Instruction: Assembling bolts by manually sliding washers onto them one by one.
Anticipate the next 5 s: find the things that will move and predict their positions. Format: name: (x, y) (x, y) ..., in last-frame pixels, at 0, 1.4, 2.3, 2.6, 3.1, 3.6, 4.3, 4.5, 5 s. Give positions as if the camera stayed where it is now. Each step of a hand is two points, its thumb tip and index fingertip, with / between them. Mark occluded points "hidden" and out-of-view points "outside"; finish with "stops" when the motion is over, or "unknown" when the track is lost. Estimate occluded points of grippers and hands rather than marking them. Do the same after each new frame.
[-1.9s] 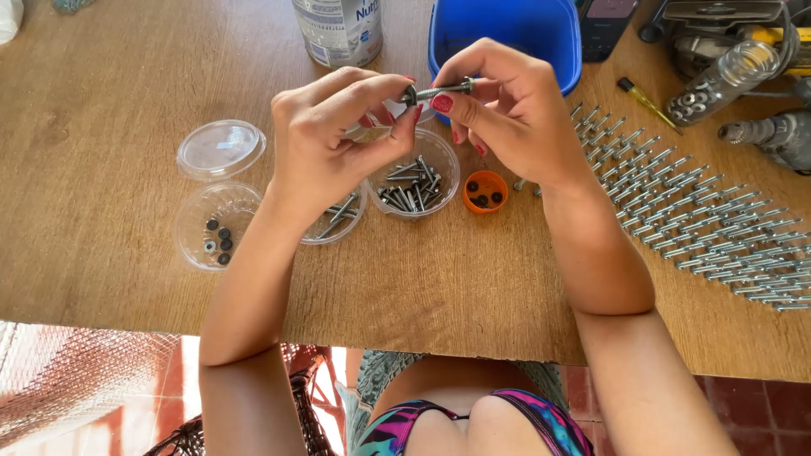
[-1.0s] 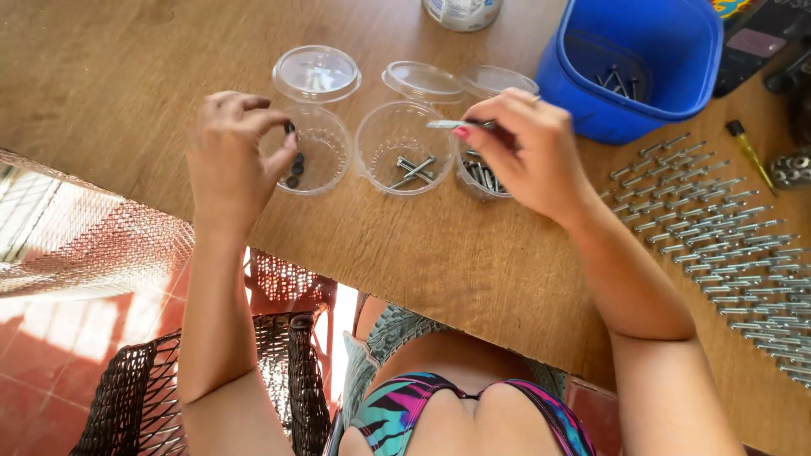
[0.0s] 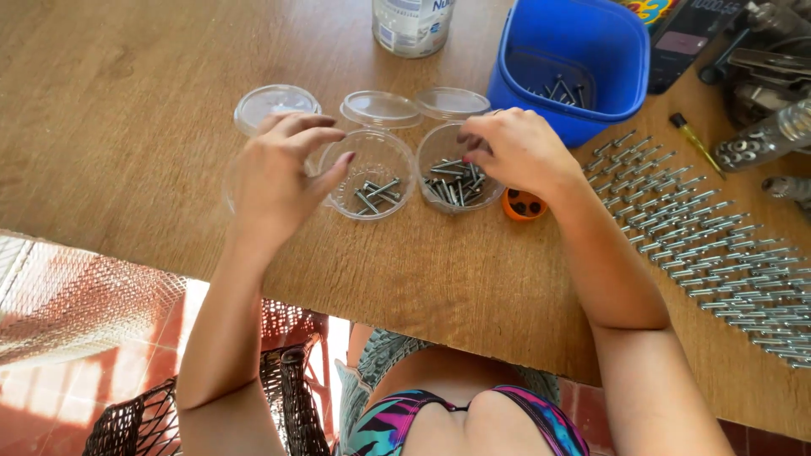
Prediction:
silver bolt: hidden (554, 90) (587, 98) (592, 98) (581, 94) (577, 84) (583, 98) (578, 84) (584, 108)
black washer: hidden hidden (616, 98) (611, 97) (604, 96) (597, 84) (596, 86) stops
left hand: (346, 159)/(344, 141) (547, 91)/(513, 109) (555, 97)/(523, 136) (561, 99)/(529, 134) (556, 95)/(525, 127) (550, 81)/(517, 122) (557, 98)/(523, 132) (555, 81)/(518, 129) (565, 107)/(525, 143)
right hand: (471, 156)/(469, 149) (553, 94)/(545, 69) (596, 105)/(586, 97) (629, 90)/(580, 103) (578, 112)/(586, 84) (556, 112)/(594, 61) (602, 81)/(568, 118) (557, 111)/(592, 71) (600, 85)/(574, 142)

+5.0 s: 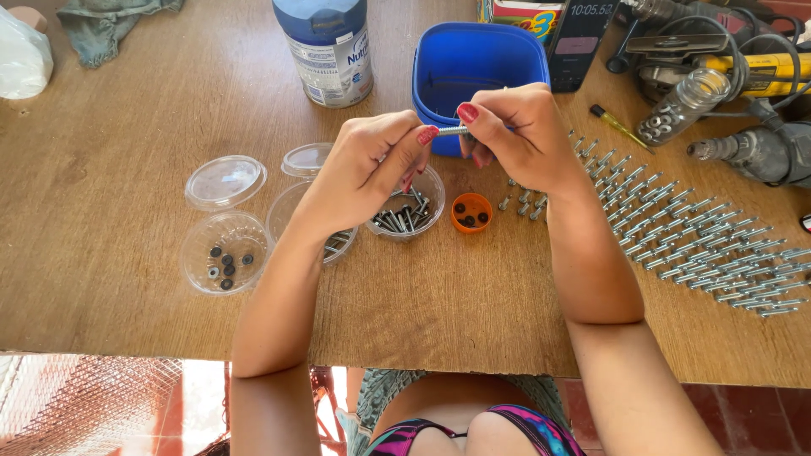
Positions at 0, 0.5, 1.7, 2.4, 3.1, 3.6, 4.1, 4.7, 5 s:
left hand: (430, 134)/(413, 170) (423, 123)/(408, 167) (436, 133)/(420, 173) (428, 127)/(416, 169) (427, 124)/(417, 169) (437, 130)/(427, 171) stops
right hand: (463, 108)/(467, 158) (448, 138)/(462, 109) (468, 108)/(484, 165) (455, 126)/(455, 120) (452, 135)/(463, 110) (469, 119)/(457, 123) (456, 133)/(464, 121) (448, 142)/(465, 102) (452, 137)/(462, 120)

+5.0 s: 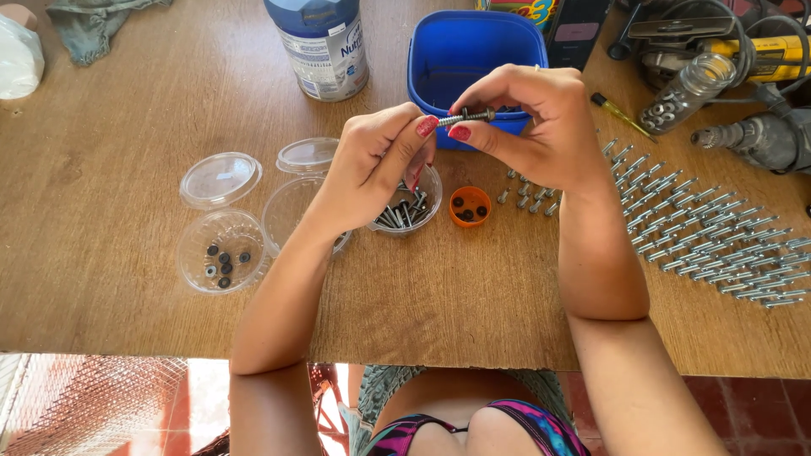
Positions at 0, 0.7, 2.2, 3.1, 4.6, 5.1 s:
silver bolt: (464, 118) (463, 118) (459, 109) (442, 117) (449, 125) (449, 122)
black washer: (464, 115) (465, 120) (455, 110) (434, 121) (440, 129) (437, 127)
left hand: (430, 123)/(423, 166) (429, 122)/(424, 165) (423, 120)/(424, 148) (442, 134)/(437, 111) (443, 137)/(443, 122) (437, 132)/(441, 123)
right hand: (447, 130)/(456, 112) (446, 138)/(461, 109) (475, 83)/(482, 136) (450, 124)/(454, 112) (459, 134)/(456, 118) (459, 106)/(463, 145)

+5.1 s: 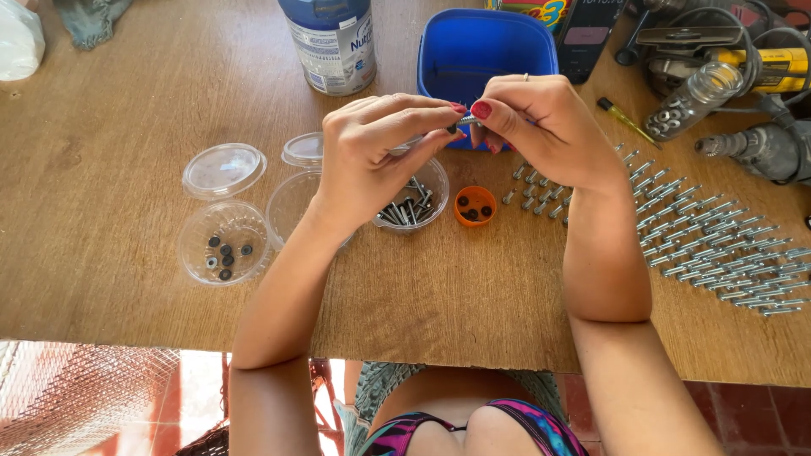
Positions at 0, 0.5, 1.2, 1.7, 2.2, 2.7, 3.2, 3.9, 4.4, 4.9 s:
right hand: (477, 105)/(477, 144) (466, 141)/(475, 105) (465, 134)/(481, 110) (476, 114)/(477, 124) (479, 105)/(480, 145) (468, 137)/(481, 105) (467, 119)/(475, 110) (481, 96)/(493, 152) (471, 108)/(470, 123) (469, 121)/(466, 106)

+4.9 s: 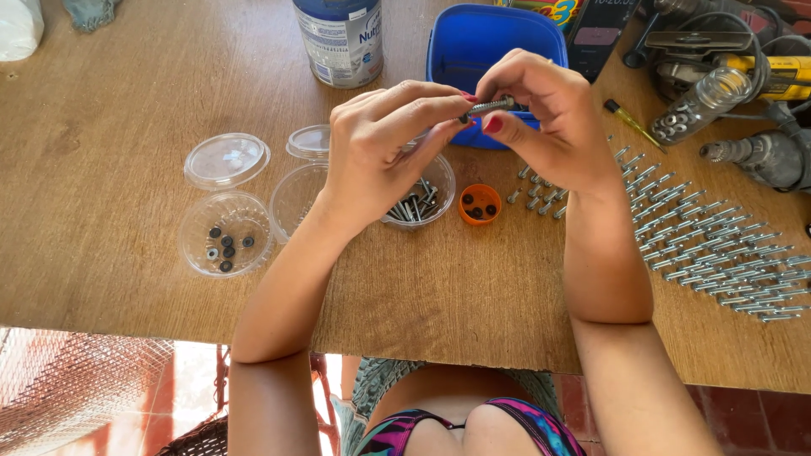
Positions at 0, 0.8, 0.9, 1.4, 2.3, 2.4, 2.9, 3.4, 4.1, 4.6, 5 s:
silver bolt: (484, 108) (485, 105) (485, 105) (484, 106) (484, 107) (484, 104) (491, 109) (492, 107) (490, 101) (493, 94) (506, 79)
black washer: (464, 117) (465, 114) (465, 113) (468, 118) (465, 114) (467, 113) (465, 116) (466, 115) (462, 113) (454, 102) (395, 93)
left hand: (465, 118)/(467, 107) (469, 121)/(469, 101) (468, 122)/(470, 100) (463, 122)/(471, 109) (467, 122)/(468, 104) (472, 123)/(469, 100) (472, 129)/(468, 106) (472, 127)/(468, 102) (468, 125)/(464, 99) (467, 123)/(457, 93) (413, 115)/(399, 82)
right hand: (483, 117)/(479, 102) (481, 105)/(484, 104) (478, 107)/(484, 97) (485, 80)/(503, 131) (484, 84)/(492, 133) (487, 87)/(490, 129) (480, 116)/(490, 100) (484, 107)/(484, 113) (490, 83)/(490, 125) (487, 102)/(498, 87) (512, 92)/(512, 71)

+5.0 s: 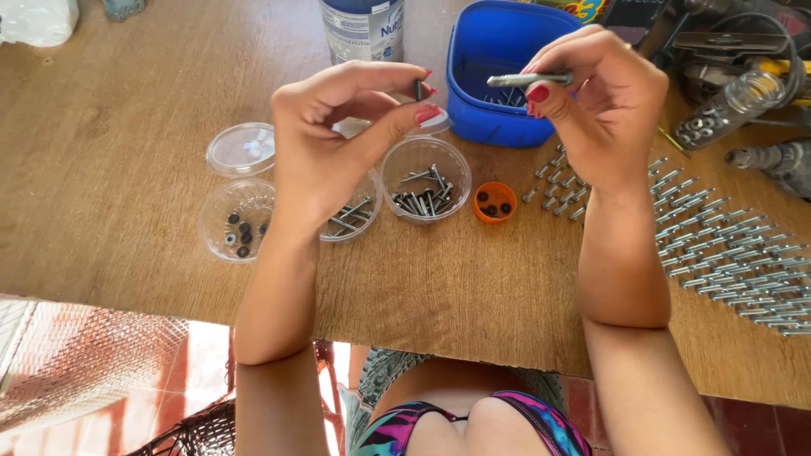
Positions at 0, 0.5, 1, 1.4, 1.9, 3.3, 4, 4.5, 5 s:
silver bolt: (530, 79) (444, 125) (344, 219) hidden hidden hidden hidden hidden hidden
black washer: (418, 90) (236, 210) (255, 234) stops
left hand: (435, 112)/(423, 78) (252, 212)/(234, 203) (246, 224)/(230, 220) (312, 176)/(301, 167) (510, 126)/(498, 99) (466, 90)/(468, 109) (479, 103)/(483, 111) (470, 93)/(478, 109) (468, 98)/(490, 110)
right hand: (535, 92)/(536, 70) (441, 129)/(451, 124) (358, 209)/(349, 204) (425, 166)/(418, 161) (408, 161)/(395, 150) (525, 97)/(541, 66) (542, 97)/(553, 54) (517, 99)/(530, 69) (532, 91)/(534, 70)

